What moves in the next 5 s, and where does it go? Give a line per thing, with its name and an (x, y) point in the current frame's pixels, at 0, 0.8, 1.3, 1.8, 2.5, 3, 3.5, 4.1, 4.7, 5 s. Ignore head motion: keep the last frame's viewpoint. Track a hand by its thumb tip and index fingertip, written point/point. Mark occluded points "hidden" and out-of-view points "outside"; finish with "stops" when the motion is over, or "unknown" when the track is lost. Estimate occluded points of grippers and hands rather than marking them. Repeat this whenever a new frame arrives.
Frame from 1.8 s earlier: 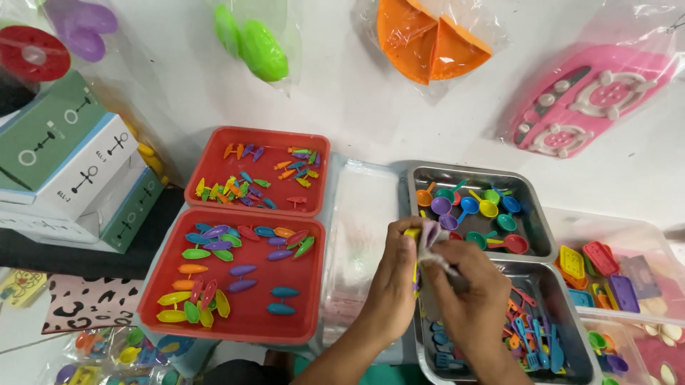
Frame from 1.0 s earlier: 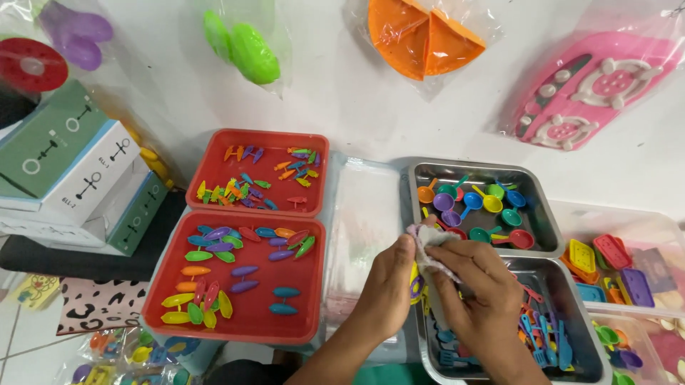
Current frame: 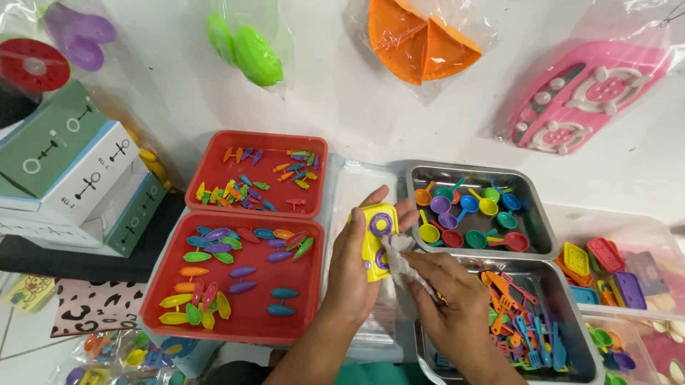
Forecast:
yellow toy stove with purple burners: (378, 242) (396, 228) (414, 242) (427, 254) (414, 273) (408, 276) (416, 258) (398, 240) (390, 249) (397, 251)
grey and purple cleaning cloth: (404, 264) (409, 281) (426, 261) (440, 248) (426, 248) (418, 256) (438, 256) (405, 279) (417, 264) (416, 266)
left hand: (355, 212)/(385, 189) (377, 237)/(406, 207) (413, 248)/(440, 228) (434, 255)/(437, 273) (404, 242)/(434, 248) (394, 235)/(433, 232) (404, 241)/(436, 219) (375, 230)/(410, 208) (360, 224)/(402, 205) (373, 220)/(417, 212)
right hand: (412, 286)/(405, 259) (408, 286)/(412, 269) (428, 272)/(436, 256) (440, 269)/(443, 246) (433, 279)/(430, 244) (429, 278)/(419, 254) (437, 266)/(441, 251) (402, 301)/(403, 276) (417, 282)/(416, 257) (417, 287)/(415, 261)

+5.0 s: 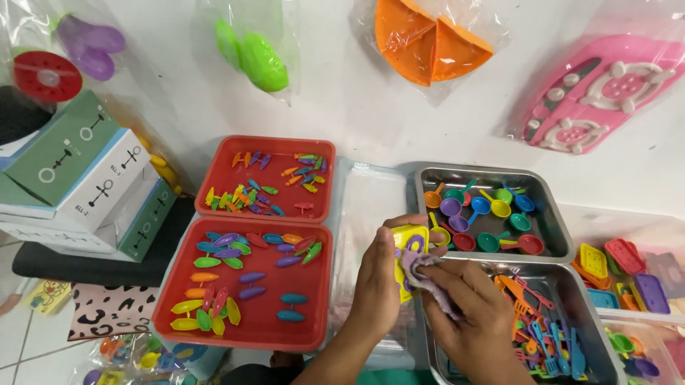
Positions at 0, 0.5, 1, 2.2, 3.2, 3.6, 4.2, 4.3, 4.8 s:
yellow toy stove with purple burners: (405, 260) (424, 266) (424, 287) (404, 254) (399, 245) (397, 241) (391, 257) (391, 257) (427, 284)
grey and purple cleaning cloth: (425, 275) (449, 261) (440, 276) (429, 272) (438, 264) (411, 273) (430, 277) (432, 273) (444, 259)
left hand: (379, 229)/(424, 220) (408, 240)/(445, 222) (417, 245)/(450, 237) (385, 225)/(416, 208) (419, 258)/(445, 234) (396, 229)/(440, 214) (341, 222)/(397, 202) (343, 221)/(401, 202) (417, 247)/(450, 263)
right hand: (426, 296)/(424, 269) (449, 278)/(449, 252) (437, 292)/(435, 265) (428, 283)/(427, 262) (440, 286)/(438, 262) (431, 294)/(429, 270) (432, 304)/(431, 280) (434, 300)/(433, 274) (448, 285)/(441, 255)

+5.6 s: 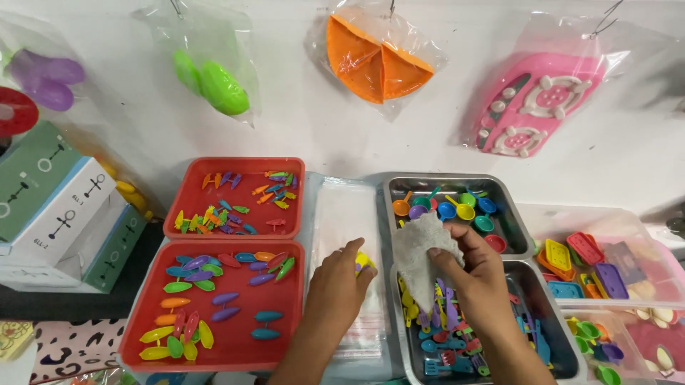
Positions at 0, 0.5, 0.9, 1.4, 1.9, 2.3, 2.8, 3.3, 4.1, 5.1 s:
yellow toy stove with purple burners: (363, 262) (323, 282) (323, 282) (323, 282) (323, 282) (323, 282) (323, 282) (361, 280) (357, 271) (342, 237)
grey and purple cleaning cloth: (422, 255) (405, 279) (410, 291) (400, 284) (403, 279) (409, 269) (413, 283) (436, 248) (466, 232) (375, 257)
left hand: (371, 272)/(360, 244) (416, 286)/(408, 244) (402, 278)/(389, 268) (395, 284)/(399, 264) (401, 283)/(396, 272) (397, 269)/(387, 261) (391, 263)/(397, 254) (361, 263)/(350, 244) (345, 293)/(341, 261) (317, 227)/(358, 203)
right hand: (436, 255)/(432, 233) (421, 286)/(411, 266) (415, 281)/(417, 263) (403, 310)/(401, 267) (418, 282)/(415, 258) (424, 276)/(423, 267) (426, 281)/(432, 266) (467, 238)/(448, 231) (493, 221)/(485, 221) (374, 294)/(363, 267)

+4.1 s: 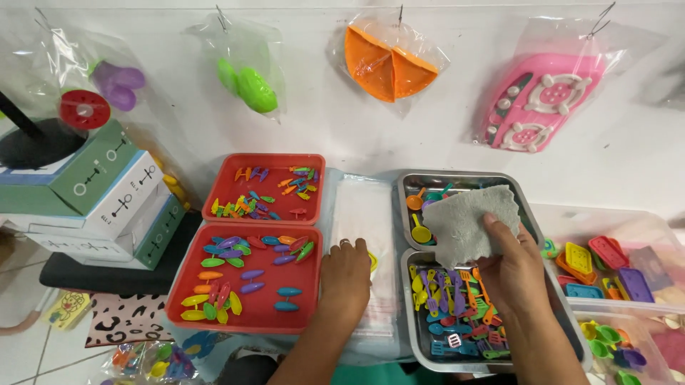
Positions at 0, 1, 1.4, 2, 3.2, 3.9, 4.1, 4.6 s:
yellow toy stove with purple burners: (371, 261) (355, 220) (376, 231) (380, 237) (403, 228) (390, 255) (387, 254) (388, 230)
grey and purple cleaning cloth: (469, 225) (386, 244) (393, 253) (393, 256) (412, 277) (402, 249) (404, 249) (391, 256)
left hand: (360, 281)/(357, 252) (335, 212)/(372, 195) (353, 215)/(394, 205) (355, 218)/(393, 208) (400, 238)/(410, 207) (384, 232)/(407, 217) (379, 227)/(404, 217) (367, 221)/(397, 209)
right hand: (493, 214)/(487, 215) (383, 276)/(374, 251) (393, 279)/(391, 252) (396, 282)/(389, 254) (413, 261)/(403, 257) (403, 265)/(400, 241) (405, 272)/(397, 245) (395, 281)/(384, 261)

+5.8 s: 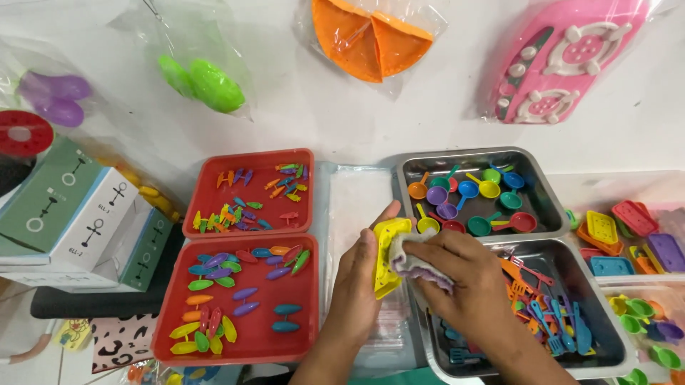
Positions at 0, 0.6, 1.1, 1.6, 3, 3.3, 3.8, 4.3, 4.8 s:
yellow toy stove with purple burners: (387, 257) (384, 251) (375, 241) (373, 244) (371, 237) (375, 236) (373, 239) (383, 243) (384, 247)
grey and purple cleaning cloth: (412, 260) (404, 258) (390, 277) (400, 271) (383, 274) (396, 284) (401, 276) (399, 291) (410, 272)
left hand: (364, 232)/(396, 207) (363, 234)/(392, 204) (341, 231)/(374, 195) (341, 233)/(372, 195) (333, 229)/(374, 195) (353, 234)/(376, 193) (356, 229)/(372, 193) (363, 232)/(385, 197) (370, 239)/(389, 197)
right hand: (417, 281)/(407, 247) (409, 273)/(406, 243) (395, 299)/(387, 267) (405, 285)/(396, 258) (395, 306)/(376, 268) (393, 301)/(381, 265) (401, 288)/(388, 259) (398, 304)/(385, 277) (405, 284)/(398, 254)

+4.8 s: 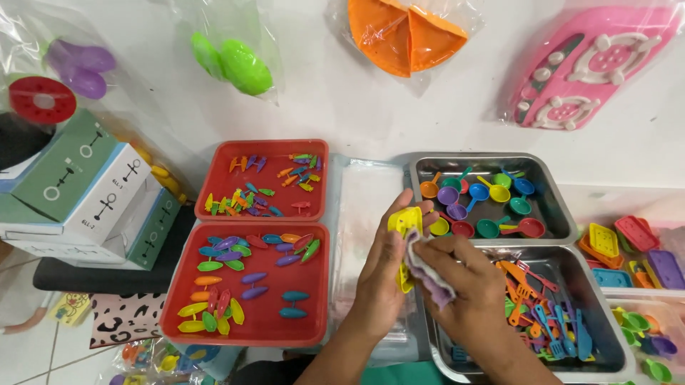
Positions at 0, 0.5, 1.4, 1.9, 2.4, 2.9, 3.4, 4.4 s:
yellow toy stove with purple burners: (405, 242) (407, 249) (381, 231) (412, 224) (405, 232) (408, 231) (419, 236) (410, 241)
grey and purple cleaning cloth: (426, 269) (434, 259) (428, 290) (441, 273) (441, 246) (425, 259) (440, 250) (438, 264)
left hand: (393, 232)/(410, 193) (393, 232)/(412, 193) (403, 230)/(365, 193) (423, 244)/(421, 226) (421, 249)/(412, 212) (385, 228)/(407, 196) (413, 242)/(429, 206) (390, 231)/(412, 205)
right hand: (420, 281)/(416, 250) (435, 267)/(427, 230) (421, 298)/(415, 273) (437, 252)/(434, 222) (438, 264)/(435, 236) (431, 287)/(414, 250) (441, 265)/(433, 231) (433, 273)/(428, 246)

